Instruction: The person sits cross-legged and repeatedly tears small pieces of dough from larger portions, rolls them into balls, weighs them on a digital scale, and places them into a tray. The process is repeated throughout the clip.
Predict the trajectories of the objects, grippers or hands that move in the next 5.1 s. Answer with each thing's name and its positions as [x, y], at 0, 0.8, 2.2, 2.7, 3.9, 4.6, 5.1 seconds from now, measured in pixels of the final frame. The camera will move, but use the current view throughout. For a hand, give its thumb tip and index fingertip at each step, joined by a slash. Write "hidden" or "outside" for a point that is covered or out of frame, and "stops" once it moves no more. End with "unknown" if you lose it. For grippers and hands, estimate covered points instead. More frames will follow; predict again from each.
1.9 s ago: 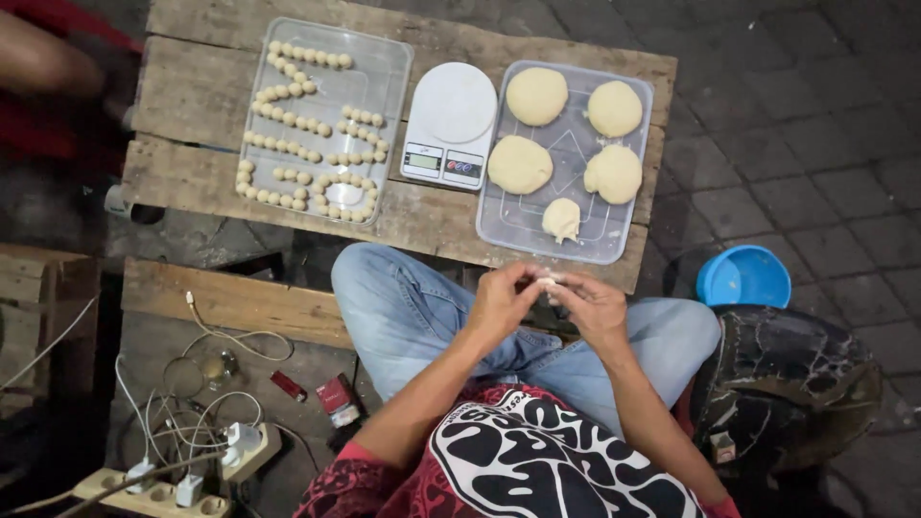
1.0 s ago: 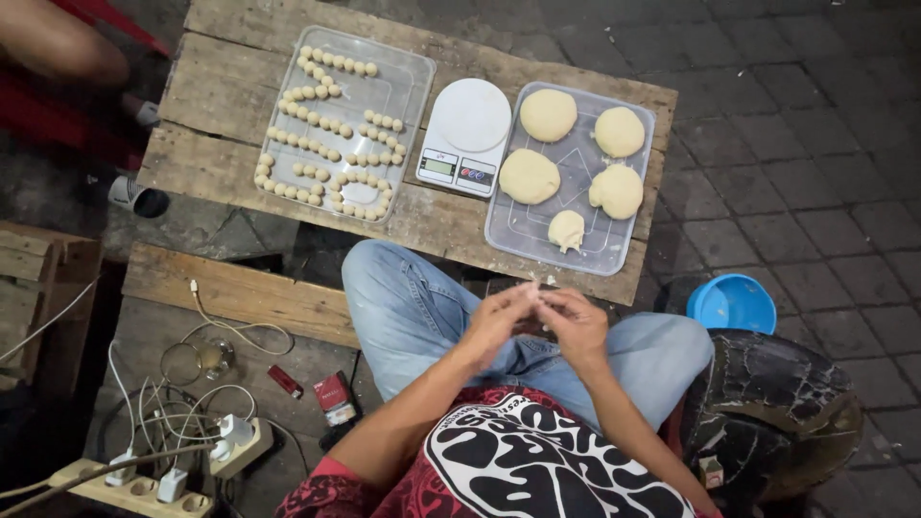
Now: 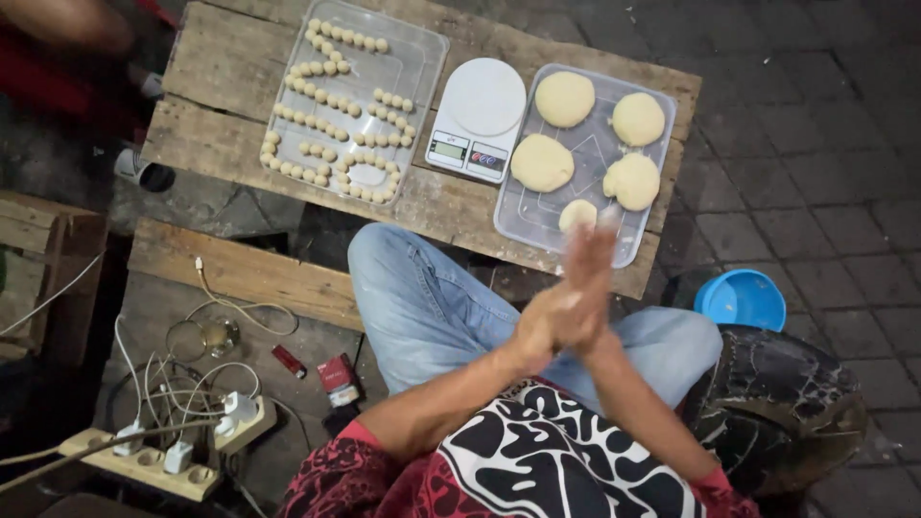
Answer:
small dough ball: hidden hidden [495, 219] hidden [374, 95] stops
left hand: [568, 325]/[567, 290] [566, 321]/[558, 253] [504, 223]/[510, 214] [410, 106]/[427, 74] [504, 226]/[508, 199] [522, 267]/[527, 241] [524, 267]/[528, 242]
right hand: [561, 295]/[579, 230] [555, 256]/[561, 222] [597, 268]/[618, 227] [618, 291]/[640, 262] [599, 263]/[604, 259] [560, 243]/[587, 220] [573, 237]/[585, 229]

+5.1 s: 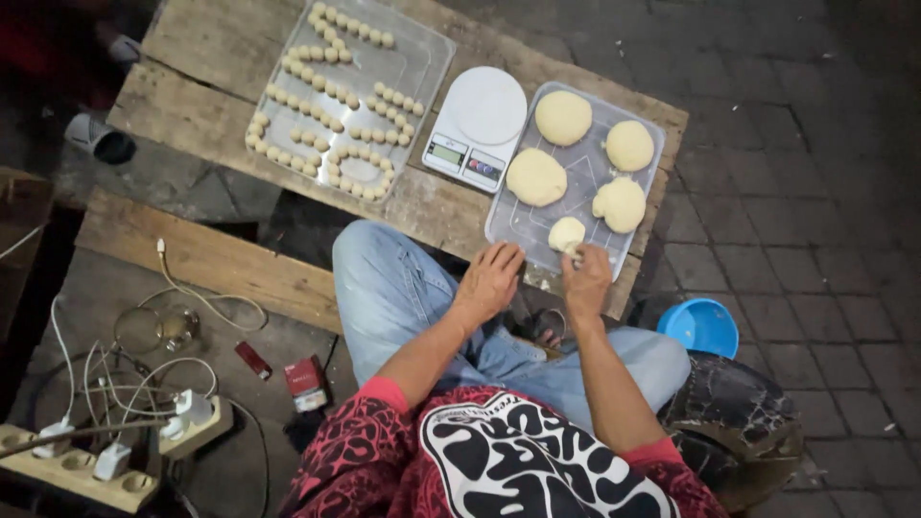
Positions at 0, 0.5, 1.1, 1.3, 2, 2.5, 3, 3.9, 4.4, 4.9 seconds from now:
small dough ball: hidden hidden hidden hidden hidden hidden [573, 262] [538, 285] [518, 199] [498, 115]
left hand: [516, 278]/[523, 253] [516, 278]/[522, 254] [519, 266]/[521, 254] [519, 266]/[520, 255] [517, 269]/[515, 266] [518, 265]/[518, 257] [520, 258]/[516, 257] [545, 291]/[547, 277] [508, 169]/[504, 165] [486, 127]/[491, 109]
right hand: [564, 253]/[577, 247] [562, 254]/[577, 247] [568, 265]/[572, 248] [569, 261]/[581, 250] [568, 266]/[574, 254] [568, 249]/[575, 247] [569, 265]/[572, 254] [544, 284]/[546, 273] [588, 302]/[583, 291] [600, 338]/[596, 331]

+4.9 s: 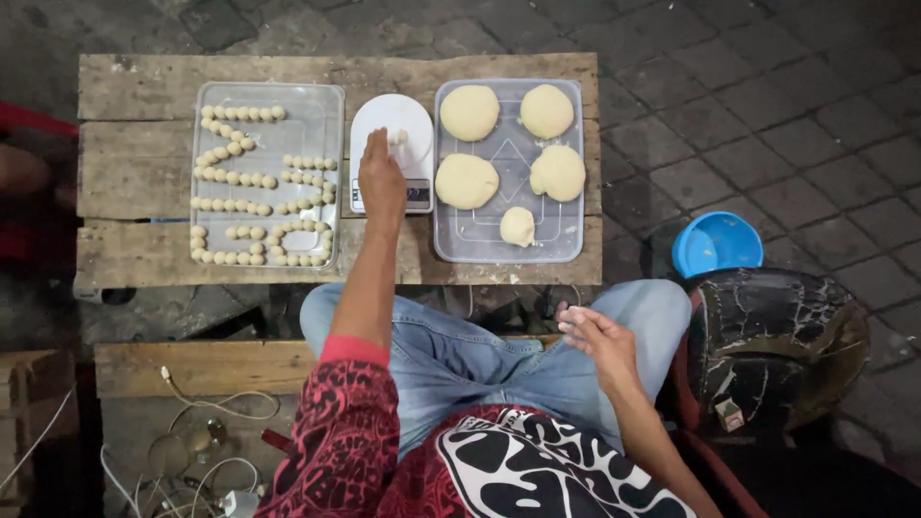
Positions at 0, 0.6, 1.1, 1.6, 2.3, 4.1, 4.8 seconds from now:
black smartphone: [347, 492] [347, 492] [352, 491] [367, 494] [353, 491] [343, 484] [343, 484]
left hand: [388, 157]/[384, 139] [465, 333]/[465, 332] [369, 473]/[339, 484] [396, 499]/outside [374, 476]/outside [416, 273]/[414, 244] [439, 264]/[438, 240]
right hand: [575, 317]/[572, 308] [510, 279]/[511, 276] [461, 266]/[464, 267] [556, 277]/[558, 274] [503, 241]/[521, 211] unknown

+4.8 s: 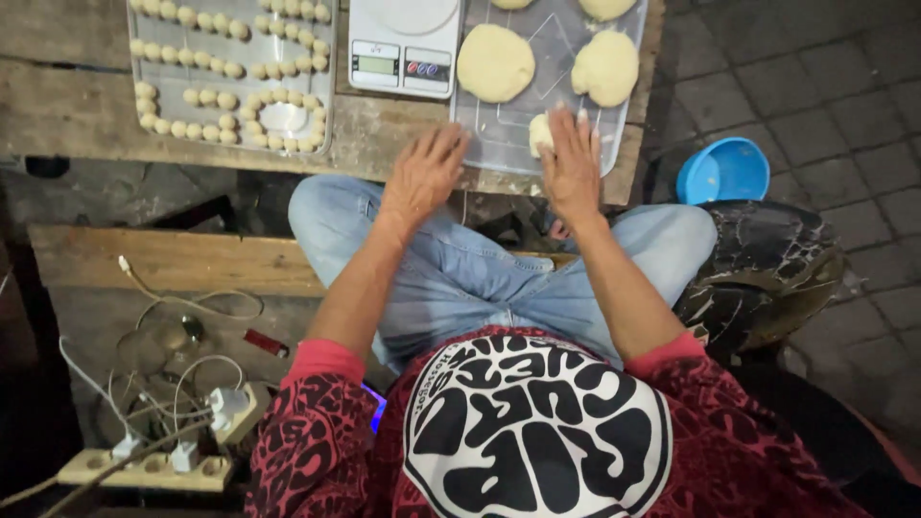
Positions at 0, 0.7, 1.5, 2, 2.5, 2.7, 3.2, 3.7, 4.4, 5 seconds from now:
small dough ball: outside outside outside outside outside outside outside outside outside [514, 211]
small pinch of dough: hidden hidden hidden hidden hidden [565, 148] [569, 165] [512, 107] hidden hidden
left hand: [461, 172]/[465, 142] [475, 169]/[467, 161] [476, 172]/[468, 167] [481, 168]/[477, 170] [542, 169]/[555, 145] [558, 167]/[571, 151] [554, 161]/[561, 150] [511, 112]/[516, 108] outside [515, 219]/[514, 207]
right hand: [540, 148]/[553, 116] [514, 160]/[548, 116] [540, 112]/[552, 92] [550, 158]/[573, 136] [559, 152]/[566, 140] [561, 154]/[570, 143] [570, 166]/[579, 154] [604, 164]/[607, 146] [565, 201]/[566, 184] [517, 221]/[524, 207]

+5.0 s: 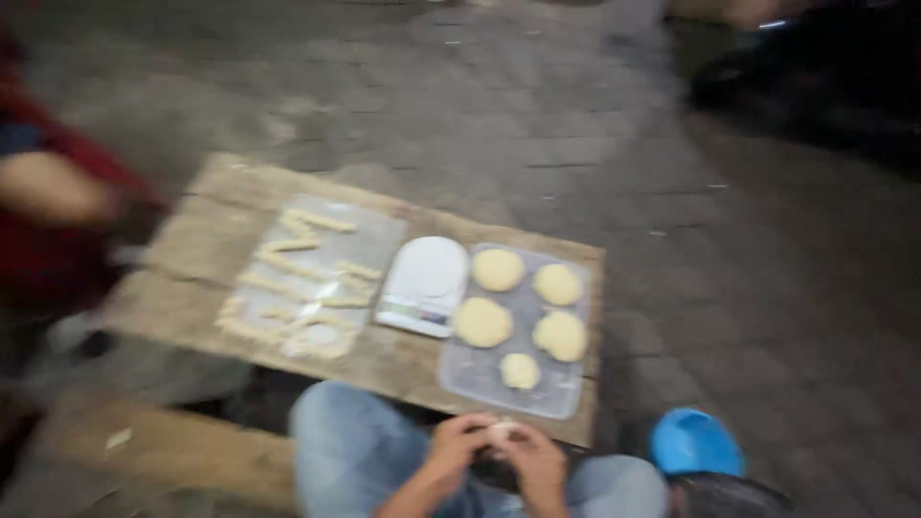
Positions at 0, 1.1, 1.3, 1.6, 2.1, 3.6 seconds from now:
left hand: [501, 436]/[501, 426] [491, 432]/[490, 437] [494, 432]/[493, 431] [494, 429]/[488, 426] [486, 445]/[489, 442] [487, 427]/[510, 425]
right hand: [503, 442]/[510, 430] [498, 449]/[502, 429] [498, 434]/[507, 427] [483, 441]/[486, 429] [499, 450]/[502, 431] [504, 443]/[527, 385]

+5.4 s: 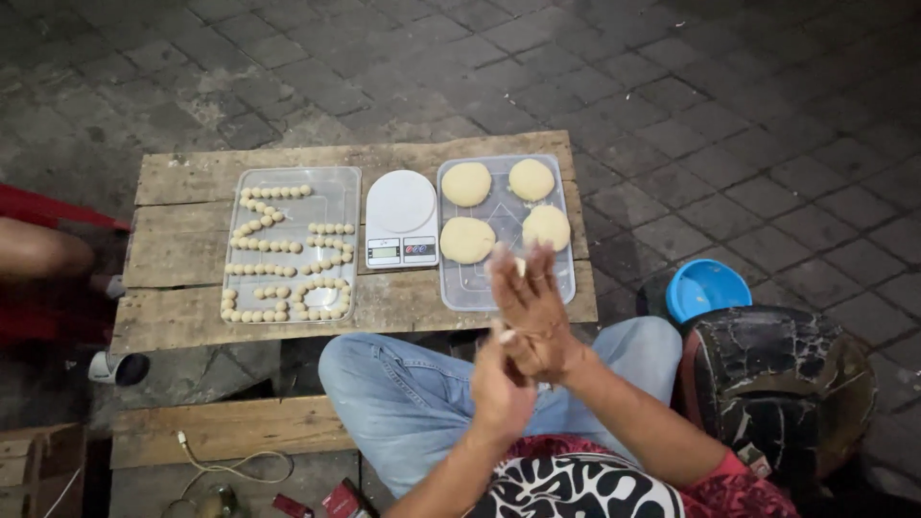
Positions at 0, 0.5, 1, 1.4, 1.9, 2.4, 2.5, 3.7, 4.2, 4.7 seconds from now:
small dough ball: hidden hidden hidden hidden hidden [319, 251] [301, 236] [309, 215] stops
left hand: [510, 344]/[516, 319] [455, 331]/[471, 277] [473, 311]/[492, 307] [467, 318]/[485, 309] [484, 322]/[493, 317] [334, 247]/[334, 248] [314, 237]/[312, 234] [294, 229]/[305, 206] [293, 236]/[304, 202] [414, 283]/[409, 263]
right hand: [488, 345]/[477, 279] [448, 351]/[433, 284] [445, 324]/[428, 258] [436, 356]/[412, 294] [437, 353]/[424, 284] [558, 334]/[553, 314] [590, 336]/[586, 320] [623, 328]/[617, 322] [622, 329]/[615, 324] [588, 318]/[595, 304]

